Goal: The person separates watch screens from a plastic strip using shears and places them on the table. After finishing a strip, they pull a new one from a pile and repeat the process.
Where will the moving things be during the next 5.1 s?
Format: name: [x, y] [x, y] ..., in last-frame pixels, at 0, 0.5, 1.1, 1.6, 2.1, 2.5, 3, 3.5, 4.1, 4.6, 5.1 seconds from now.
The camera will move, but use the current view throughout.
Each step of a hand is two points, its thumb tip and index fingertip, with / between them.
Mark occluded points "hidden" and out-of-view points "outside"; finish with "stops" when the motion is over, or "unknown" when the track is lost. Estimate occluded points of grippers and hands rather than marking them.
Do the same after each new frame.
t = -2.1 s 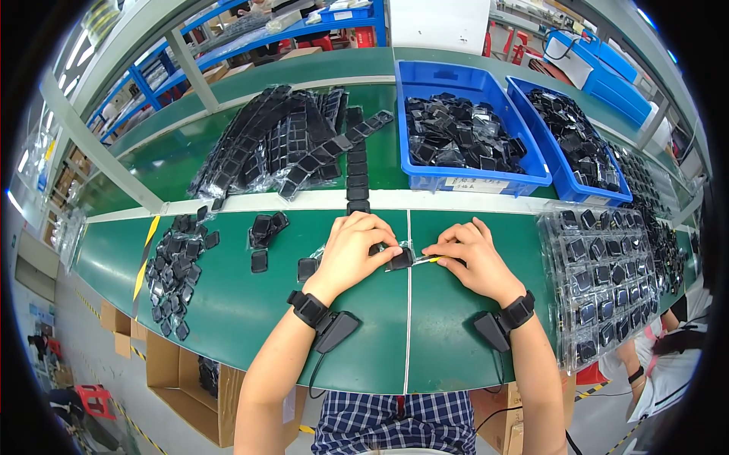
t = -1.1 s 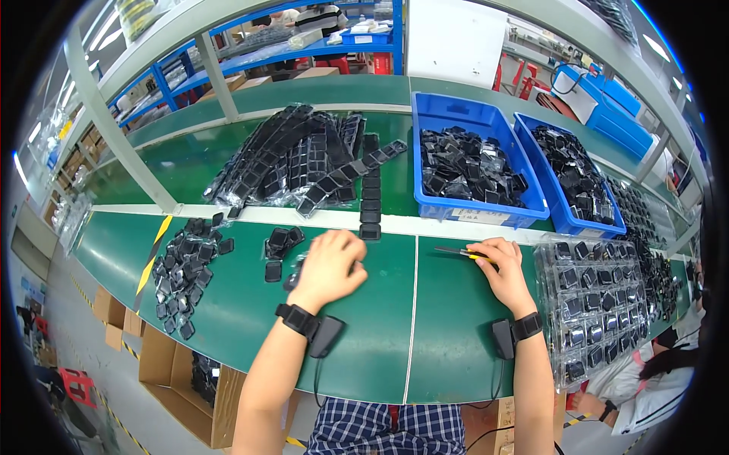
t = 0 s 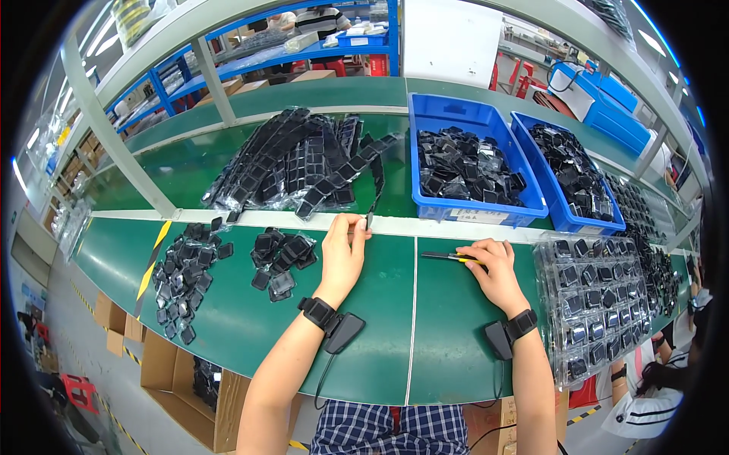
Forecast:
yellow-handled cutter: [456, 258] [456, 252] [435, 273] [437, 274] [429, 287] [427, 292] [434, 272] [421, 282] [405, 268] [398, 261] [408, 271]
plastic strip of watch screens: [377, 182] [385, 196] [407, 224] [407, 225] [401, 230] [402, 231] [400, 231] [404, 228] [395, 235] [387, 233] [397, 239]
left hand: [364, 223]/[361, 227] [377, 247]/[385, 250] [424, 306]/[429, 309] [409, 297]/[411, 284] [407, 281]/[403, 273] [406, 281]/[401, 274] [398, 288]/[395, 255] [398, 273]/[395, 268] [381, 262]/[379, 259] [372, 256]/[371, 251] [386, 265]/[384, 261]
right hand: [469, 265]/[461, 253] [470, 263]/[462, 248] [451, 280]/[441, 266] [450, 280]/[439, 266] [441, 293]/[430, 284] [443, 289]/[432, 282] [449, 279]/[441, 266] [435, 285]/[425, 275] [409, 277]/[401, 271] [404, 270]/[396, 266] [416, 274]/[409, 271]

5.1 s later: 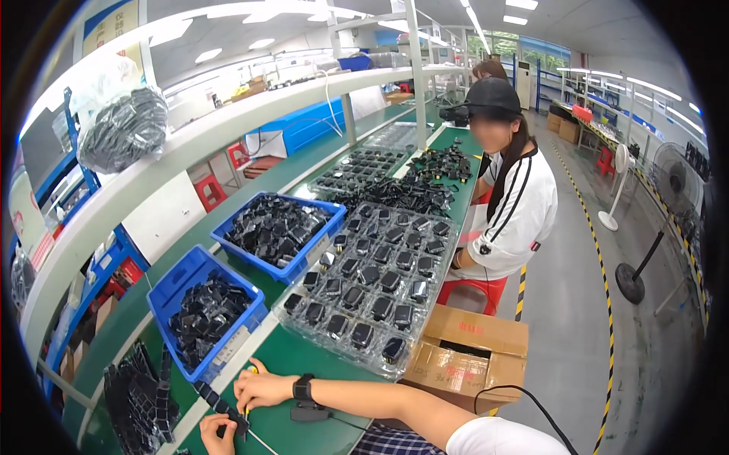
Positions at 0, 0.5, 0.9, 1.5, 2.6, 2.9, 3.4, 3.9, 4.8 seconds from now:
yellow-handled cutter: [246, 414] [270, 412] [257, 398] [257, 410] [258, 392] [252, 403] [255, 412] [263, 409] [262, 408]
black watch screen: hidden [216, 428] [182, 442] [168, 449] stops
left hand: [232, 424]/[229, 423] [241, 420]/[236, 420] [214, 432]/[198, 425] [245, 427]/[236, 421] [216, 433]/[201, 427] [255, 432]/[231, 414] [243, 424]/[235, 421] [239, 426]/[235, 425] [246, 421]/[241, 422]
right hand: [252, 410]/[247, 414] [273, 403]/[265, 405] [266, 391]/[255, 392] [267, 403]/[255, 406] [267, 386]/[255, 386] [262, 397]/[249, 396] [263, 405]/[251, 409] [268, 400]/[257, 403] [268, 398]/[258, 401]

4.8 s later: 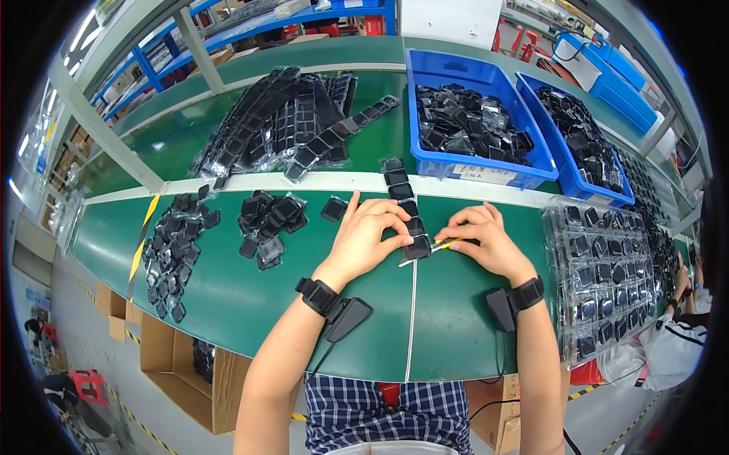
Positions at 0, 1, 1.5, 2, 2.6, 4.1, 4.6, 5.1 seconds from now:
yellow-handled cutter: [436, 248] [426, 251] [428, 258] [434, 235] [424, 252] [421, 248] [442, 259] [431, 238]
plastic strip of watch screens: [404, 207] [399, 212] [400, 214] [392, 204] [404, 220] [401, 225] [399, 226] [406, 231]
left hand: [409, 241]/[402, 237] [403, 254]/[399, 238] [396, 245]/[391, 239] [390, 246]/[393, 213] [406, 240]/[394, 234] [399, 240]/[392, 233] [395, 240]/[388, 234] [403, 258]/[406, 229]
right hand: [454, 248]/[444, 240] [444, 252]/[433, 243] [445, 250]/[433, 244] [455, 241]/[445, 229] [441, 255]/[430, 247] [437, 249]/[426, 240] [457, 259]/[446, 252] [450, 244]/[440, 230]

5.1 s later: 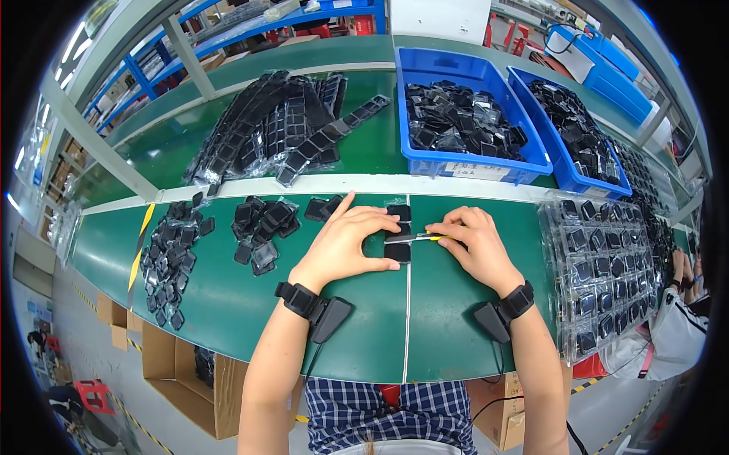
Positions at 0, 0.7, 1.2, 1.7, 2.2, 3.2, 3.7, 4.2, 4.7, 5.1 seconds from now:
yellow-handled cutter: [424, 238] [417, 247] [442, 257] [429, 234] [421, 249] [455, 232] [465, 213] [461, 219] [456, 214] [425, 251]
plastic strip of watch screens: [331, 133] [331, 133] [331, 133] [331, 133] [331, 133] [331, 133] [331, 133] [334, 134] [363, 152] [388, 185]
left hand: [396, 259]/[397, 230] [403, 239]/[395, 233] [402, 241]/[396, 234] [395, 242]/[393, 219] [394, 241]/[389, 231] [392, 233]/[395, 220] [350, 211]/[338, 189] [323, 197]/[295, 177] [360, 221]/[367, 201] [406, 267]/[414, 251]
right hand: [443, 243]/[433, 229] [436, 249]/[424, 240] [459, 254]/[447, 247] [452, 241]/[440, 227] [443, 250]/[431, 240] [473, 232]/[462, 222] [482, 221]/[472, 208] [476, 225]/[467, 211] [470, 225]/[463, 210] [443, 252]/[430, 239]

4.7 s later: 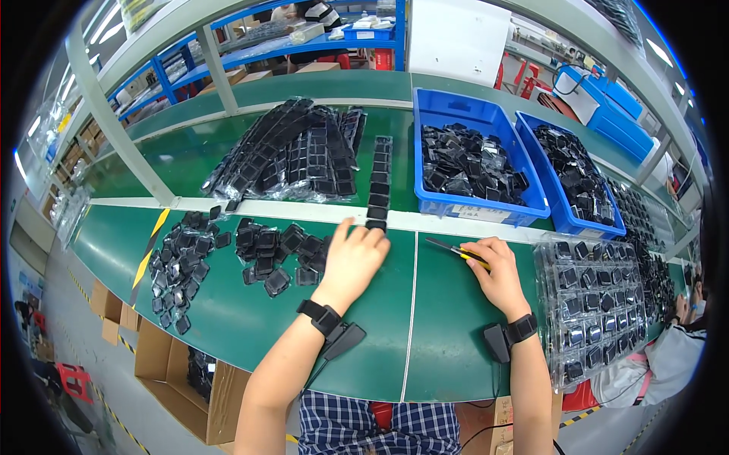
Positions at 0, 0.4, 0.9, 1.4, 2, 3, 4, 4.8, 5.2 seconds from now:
yellow-handled cutter: [459, 251] [429, 284] [425, 285] [450, 277] [429, 276] [435, 276] [442, 257] [453, 245] [433, 272]
plastic strip of watch screens: [379, 188] [401, 221] [401, 225] [401, 226] [402, 226] [405, 218] [398, 208] [399, 203] [405, 227]
left hand: [371, 251]/[378, 234] [411, 297]/[419, 283] [407, 278]/[403, 271] [391, 266]/[390, 257] [400, 295]/[404, 259] [407, 257]/[405, 252] [400, 258]/[393, 251] [390, 251]/[389, 243] [399, 283]/[403, 276]
right hand: [471, 262]/[466, 248] [445, 285]/[434, 273] [444, 286]/[431, 278] [468, 278]/[454, 267] [450, 279]/[436, 267] [455, 272]/[441, 263] [461, 267]/[450, 250] [468, 259]/[461, 241] [453, 275]/[441, 262]

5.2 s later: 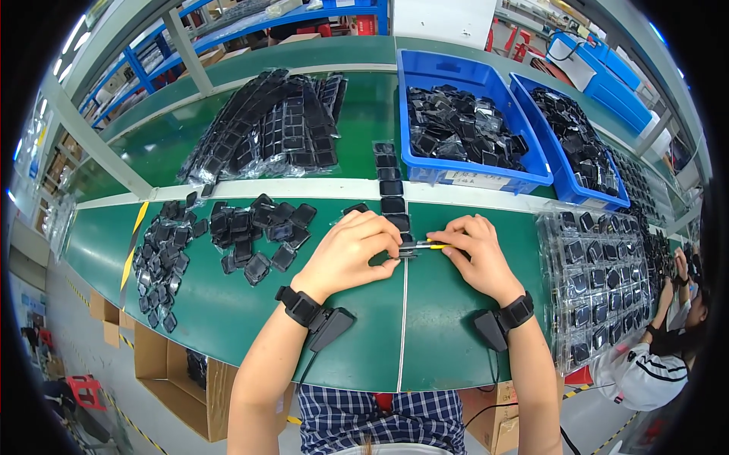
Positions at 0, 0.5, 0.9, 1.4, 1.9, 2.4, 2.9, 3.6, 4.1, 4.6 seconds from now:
yellow-handled cutter: [426, 246] [422, 253] [417, 248] [448, 230] [434, 235] [421, 251] [421, 252] [423, 239] [420, 247] [420, 250]
plastic strip of watch screens: [392, 198] [393, 201] [396, 201] [393, 202] [395, 201] [389, 206] [392, 209] stops
left hand: [389, 260]/[392, 253] [396, 245]/[392, 238] [400, 245]/[395, 237] [366, 217]/[365, 205] [387, 256]/[390, 215] [392, 248]/[387, 234] [395, 242]/[387, 236] [395, 272]/[397, 229] [398, 238]/[392, 232] [394, 236]/[388, 232]
right hand: [448, 249]/[435, 235] [444, 254]/[428, 245] [440, 247]/[423, 239] [470, 237]/[458, 224] [458, 243]/[444, 229] [446, 254]/[429, 242] [444, 247]/[427, 241] [446, 247]/[432, 233] [444, 250]/[428, 240] [445, 248]/[428, 241]

